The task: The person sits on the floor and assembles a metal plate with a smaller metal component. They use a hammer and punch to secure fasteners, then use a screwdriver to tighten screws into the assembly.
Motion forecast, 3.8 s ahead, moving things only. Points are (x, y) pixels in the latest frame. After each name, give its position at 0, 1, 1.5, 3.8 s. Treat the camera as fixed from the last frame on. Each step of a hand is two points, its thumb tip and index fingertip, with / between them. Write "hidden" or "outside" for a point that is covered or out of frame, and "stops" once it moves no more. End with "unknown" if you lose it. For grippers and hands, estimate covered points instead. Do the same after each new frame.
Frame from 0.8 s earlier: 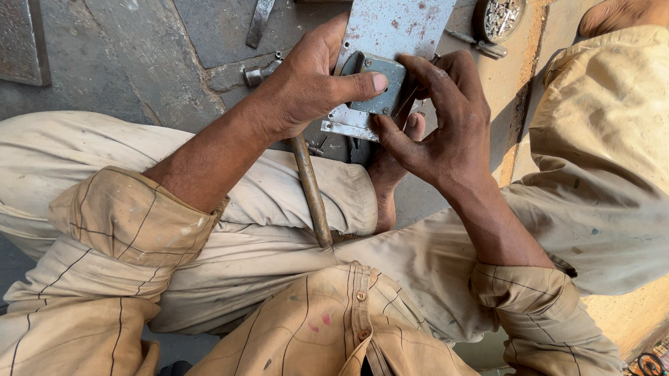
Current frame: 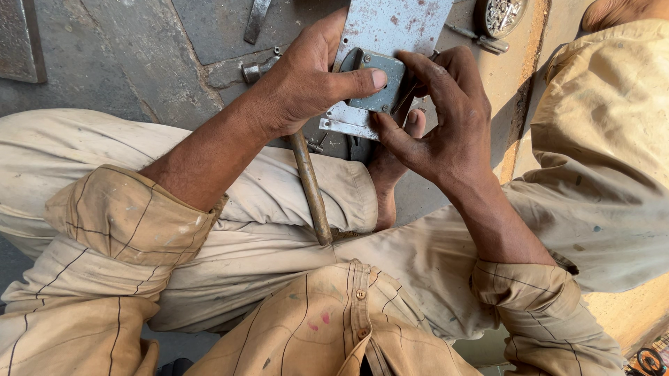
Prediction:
blue-grey metal plate with square lock component: (383, 59) (382, 54) (386, 57) outside
left hand: (382, 82)/(392, 26) (380, 75)/(389, 9) (383, 80)/(394, 21) outside
right hand: (375, 119)/(404, 59) (392, 121)/(411, 50) (384, 118)/(408, 49) (409, 238)/(391, 222)

